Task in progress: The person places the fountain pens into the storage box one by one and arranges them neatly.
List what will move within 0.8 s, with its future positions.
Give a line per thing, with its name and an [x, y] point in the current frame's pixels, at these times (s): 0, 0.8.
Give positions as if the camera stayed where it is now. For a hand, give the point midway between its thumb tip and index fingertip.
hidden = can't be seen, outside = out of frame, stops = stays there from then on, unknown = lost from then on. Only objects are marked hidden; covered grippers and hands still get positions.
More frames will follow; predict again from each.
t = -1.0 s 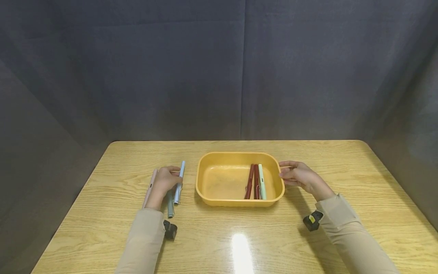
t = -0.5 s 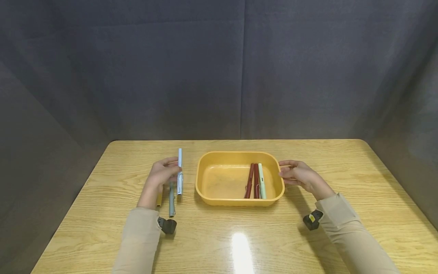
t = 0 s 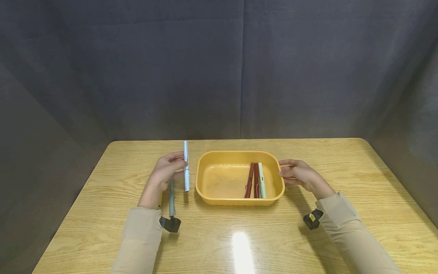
light blue fountain pen: [186, 166] [209, 166]
left hand: [188, 157] [210, 156]

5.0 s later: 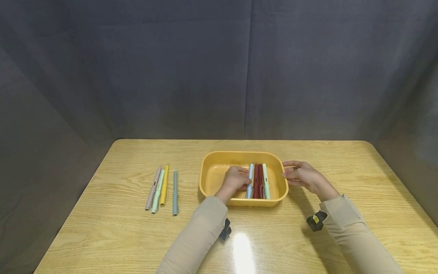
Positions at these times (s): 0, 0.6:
light blue fountain pen: [250, 182] [244, 190]
left hand: [249, 175] [260, 171]

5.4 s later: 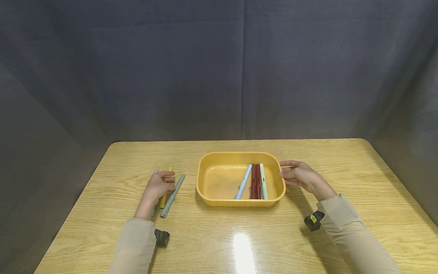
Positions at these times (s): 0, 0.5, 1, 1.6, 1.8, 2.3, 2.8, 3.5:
gray-green fountain pen: [173, 196] [174, 196] [173, 195] [177, 187] [177, 181] [182, 174] [202, 166] [225, 171]
left hand: [178, 178] [181, 180] [181, 184] [183, 175] [181, 169] [185, 161] [204, 154] [225, 159]

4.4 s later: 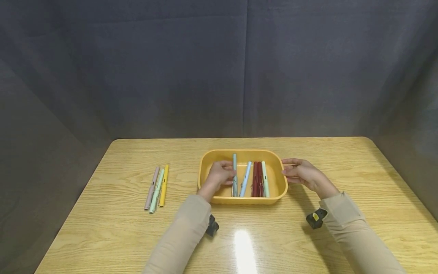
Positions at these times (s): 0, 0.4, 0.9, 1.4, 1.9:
gray-green fountain pen: [235, 176] [240, 177] [243, 178] stops
left hand: [235, 166] [240, 169] stops

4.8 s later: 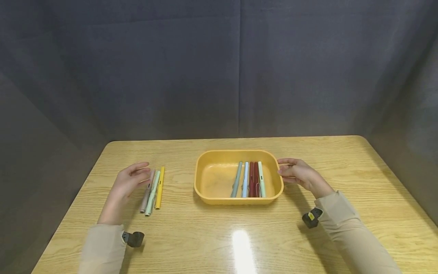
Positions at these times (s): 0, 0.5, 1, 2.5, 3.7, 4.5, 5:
pale pink fountain pen: [148, 190] [148, 190] [148, 190] [146, 189] [179, 170] [199, 165] [208, 162]
left hand: [154, 165] [149, 178] [152, 184] [151, 185] [182, 167] [201, 163] [210, 160]

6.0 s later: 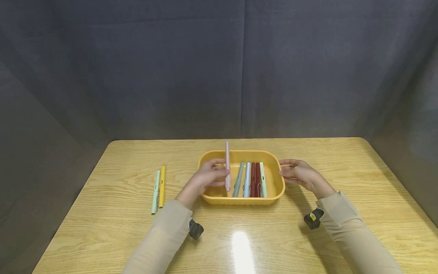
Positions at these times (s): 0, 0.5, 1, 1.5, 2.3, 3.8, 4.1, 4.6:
pale pink fountain pen: [227, 167] [229, 171] [232, 172] [231, 175] [236, 177] stops
left hand: [229, 164] [230, 169] [234, 170] [232, 174] [236, 178] [233, 177] [231, 175] [227, 166]

